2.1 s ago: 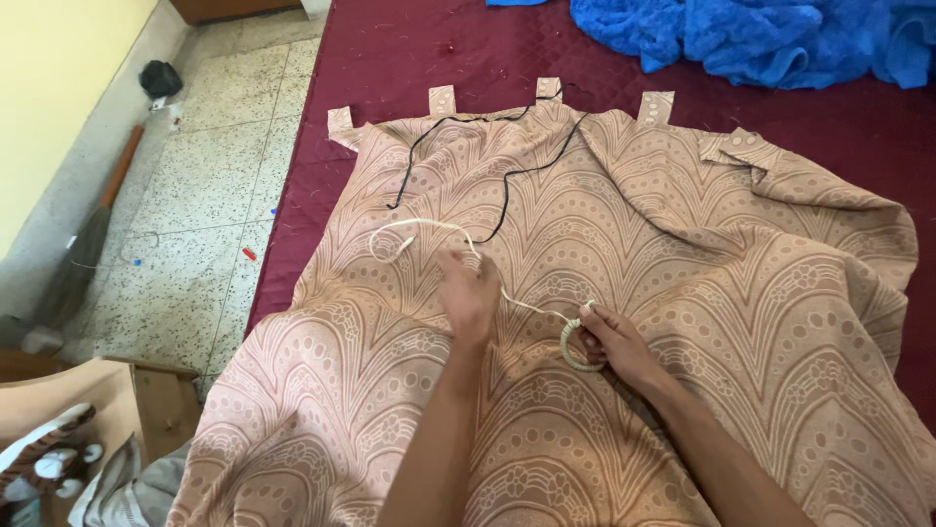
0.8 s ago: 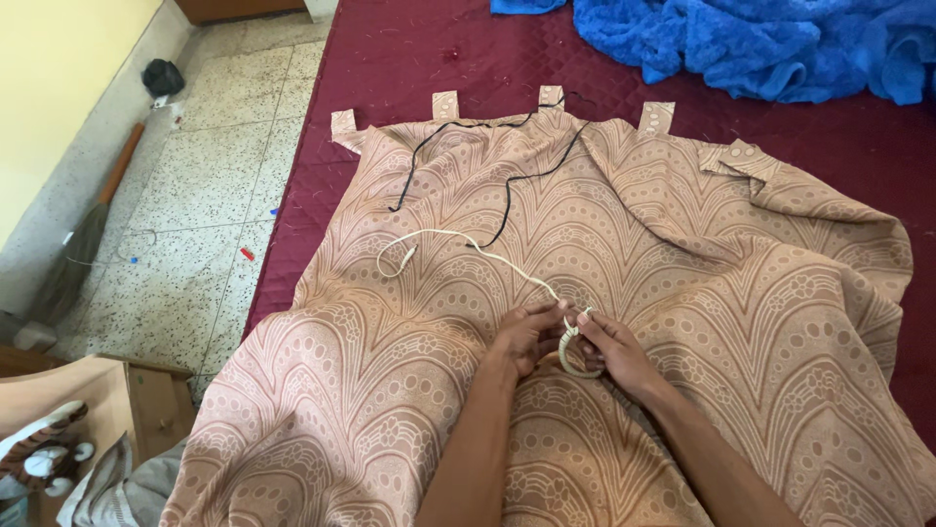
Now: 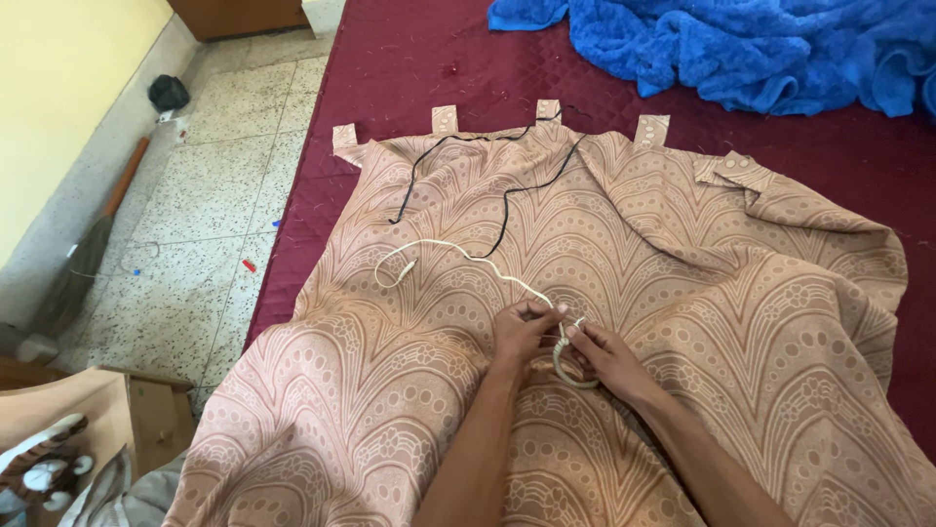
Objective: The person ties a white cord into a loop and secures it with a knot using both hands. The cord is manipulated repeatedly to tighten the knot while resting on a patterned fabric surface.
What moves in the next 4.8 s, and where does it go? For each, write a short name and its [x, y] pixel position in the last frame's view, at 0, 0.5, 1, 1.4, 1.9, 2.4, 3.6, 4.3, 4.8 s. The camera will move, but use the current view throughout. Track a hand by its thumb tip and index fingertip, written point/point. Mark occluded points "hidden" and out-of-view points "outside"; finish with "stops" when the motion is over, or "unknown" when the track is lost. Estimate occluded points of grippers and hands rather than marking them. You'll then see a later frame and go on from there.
white cord with wrapped loop: [563, 340] [570, 323] [585, 338] [585, 324] [594, 317] [587, 327] [596, 330] [563, 310] [551, 309]
left hand: [563, 308]/[552, 315] [576, 317]/[566, 319] [603, 351]/[593, 333] [597, 348]/[590, 326] [571, 339]/[565, 334] [574, 318]/[577, 307] [585, 319]/[591, 311] [543, 294]/[552, 286] [533, 296]/[542, 293]
right hand: [571, 331]/[571, 354] [578, 325]/[573, 342] [601, 315]/[587, 327] [596, 318]/[584, 318] [613, 305]/[602, 299] [575, 328]/[569, 320] [593, 314]/[586, 303] [601, 272]/[589, 291] [606, 313]/[599, 315]

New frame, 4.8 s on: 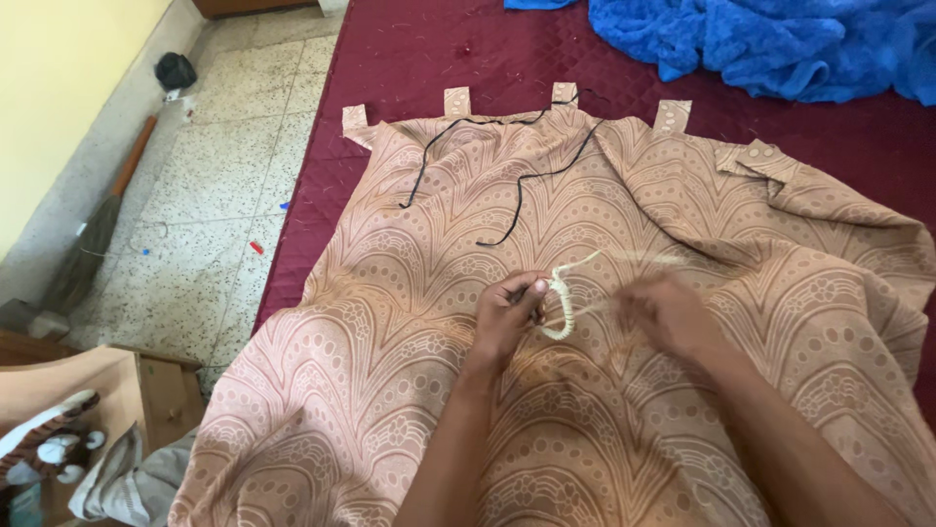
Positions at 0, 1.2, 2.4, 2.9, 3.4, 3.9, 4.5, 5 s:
white cord with wrapped loop: [565, 300] [580, 322] [578, 313] [576, 304] [569, 301] [570, 301] [565, 301] [558, 304]
left hand: [547, 286]/[556, 283] [580, 331]/[574, 313] [559, 328]/[571, 307] [552, 312]/[559, 296] [549, 308]/[557, 300] [548, 308]/[555, 299] [547, 302]/[551, 292] [538, 302]/[545, 292]
right hand: [620, 305]/[613, 308] [580, 307]/[577, 313] [584, 305]/[589, 306] [585, 324]/[573, 316] [581, 337]/[569, 331] [570, 346]/[563, 336] [618, 301]/[609, 303] [623, 293]/[602, 314]

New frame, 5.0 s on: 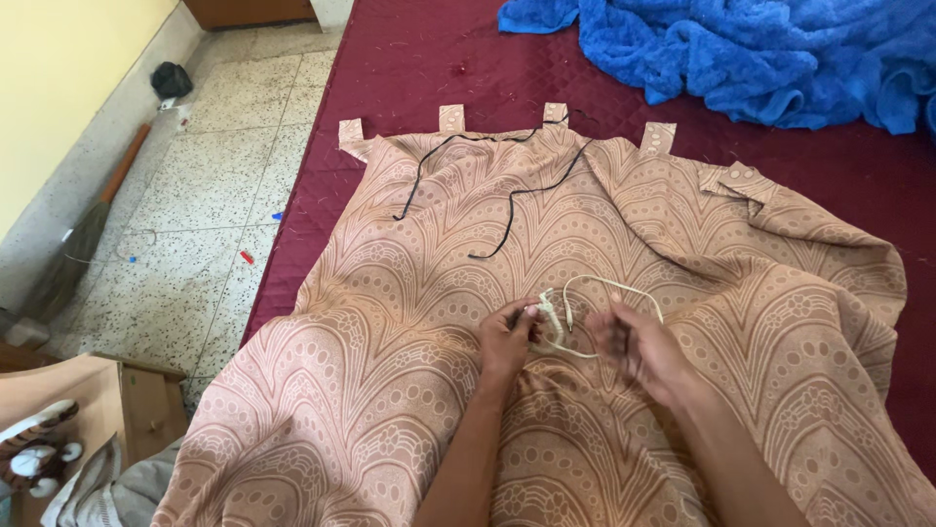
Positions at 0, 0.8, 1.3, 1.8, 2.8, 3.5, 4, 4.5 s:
white cord with wrapped loop: [551, 315] [574, 334] [576, 336] [572, 331] [569, 333] [568, 328] [577, 343] [583, 348]
left hand: [532, 312]/[539, 303] [560, 334]/[569, 324] [562, 339]/[569, 325] [561, 333]/[565, 315] [561, 334]/[566, 320] [561, 332]/[565, 322] [566, 345]/[574, 332] [578, 355]/[568, 340]
right hand: [616, 305]/[595, 325] [564, 322]/[555, 340] [565, 320]/[562, 323] [562, 310]/[554, 311] [563, 313]/[562, 308] [641, 291]/[634, 273] [581, 322]/[569, 334] [583, 325]/[575, 335]

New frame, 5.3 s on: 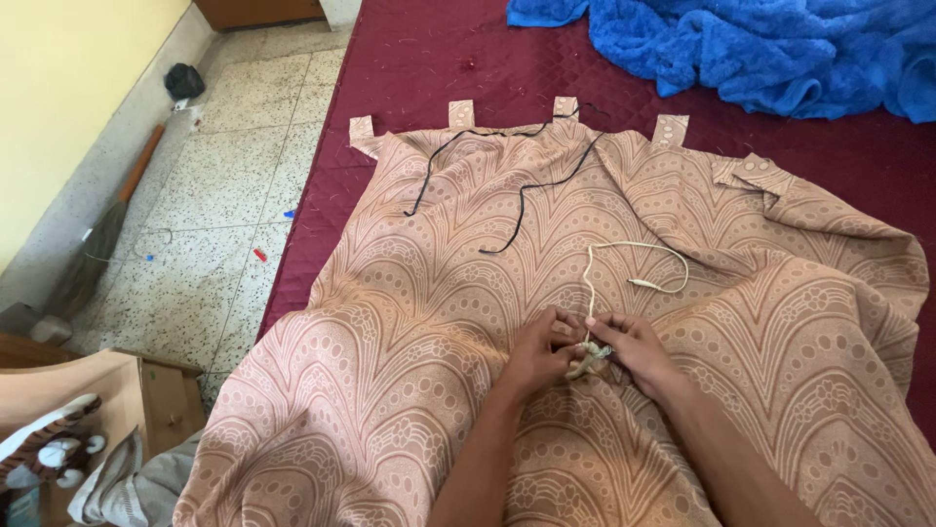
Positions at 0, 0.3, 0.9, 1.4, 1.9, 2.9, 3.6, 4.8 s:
white cord with wrapped loop: [591, 348] [589, 347] [591, 351] [589, 345] [592, 343] [567, 314] [567, 311] [568, 326]
left hand: [579, 351]/[578, 328] [587, 351]/[585, 343] [582, 355]/[584, 344] [577, 351]/[583, 337] [585, 350]/[589, 338] [548, 320]/[547, 310] [551, 318]/[554, 310] [547, 319]/[555, 311]
right hand: [591, 321]/[586, 330] [591, 321]/[586, 327] [591, 322]/[586, 326] [588, 323]/[587, 318] [601, 321]/[588, 317] [580, 354]/[566, 346] [572, 357]/[554, 342] [576, 324]/[563, 323]

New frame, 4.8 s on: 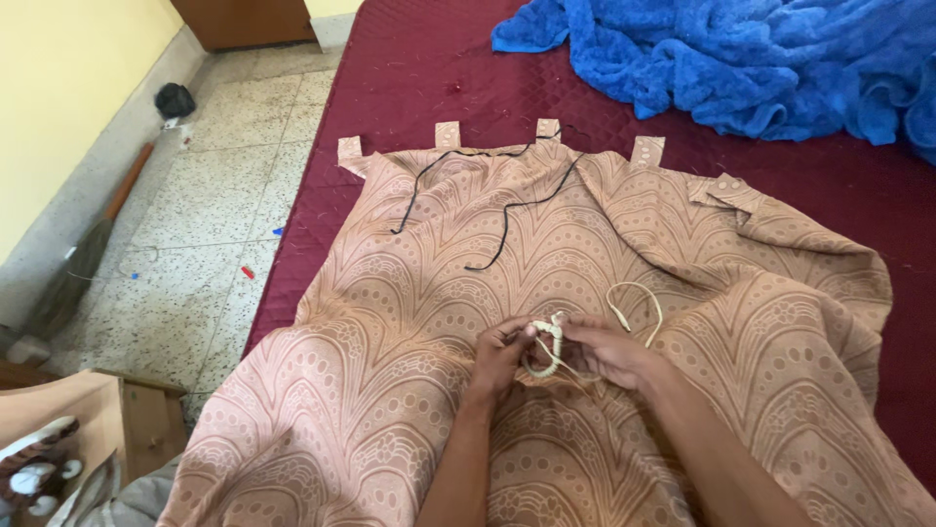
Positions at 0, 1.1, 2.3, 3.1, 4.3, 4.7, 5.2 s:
white cord with wrapped loop: [556, 334] [561, 346] [576, 345] stops
left hand: [536, 328]/[543, 320] [542, 341]/[550, 322] [561, 343]/[567, 327] [563, 354]/[569, 336] [562, 353]/[563, 350] [564, 355]/[566, 353] [570, 350]/[568, 347]
right hand: [564, 332]/[552, 331] [558, 325]/[552, 315] [577, 238]/[555, 218] [554, 323]/[550, 334] [567, 324]/[563, 325] [572, 326]/[570, 324] [571, 319]/[572, 327]

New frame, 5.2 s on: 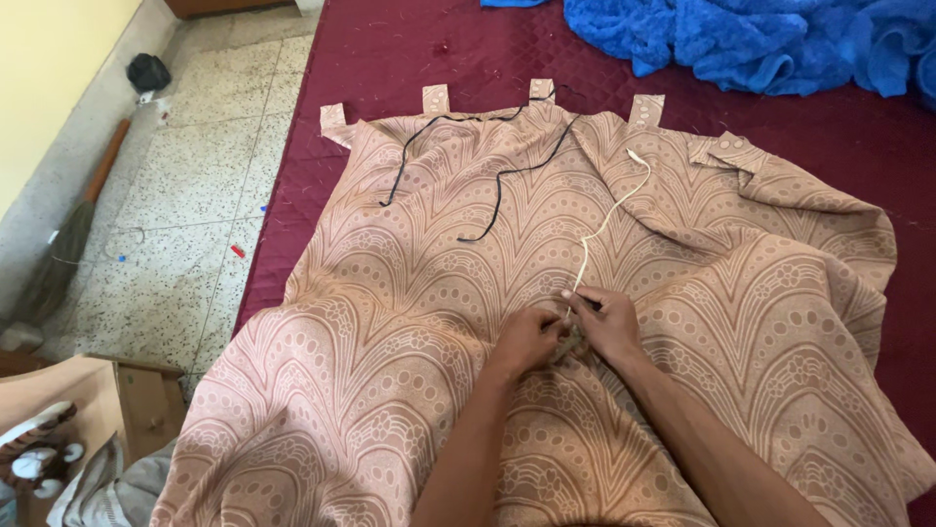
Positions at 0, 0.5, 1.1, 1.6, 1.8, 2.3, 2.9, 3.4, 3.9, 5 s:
white cord with wrapped loop: [569, 319] [568, 315] [569, 315] [567, 315] [568, 314] [563, 313] [563, 307] [567, 305] [565, 293] [548, 292]
left hand: [564, 325]/[563, 322] [564, 319]/[558, 322] [566, 317]/[561, 321] [566, 319]/[559, 325] [565, 318]/[560, 322] [564, 319]/[561, 322] [566, 326]/[558, 316] [571, 320]/[566, 305] [548, 305]/[553, 291] [537, 289]/[548, 295]
right hand: [564, 294]/[566, 302] [563, 290]/[566, 288] [566, 290]/[565, 299] [568, 295]/[567, 299] [566, 292]/[564, 299] [565, 292]/[563, 295] [559, 303]/[552, 296] [567, 299]/[558, 291] [565, 284]/[562, 277] [560, 325]/[544, 321]

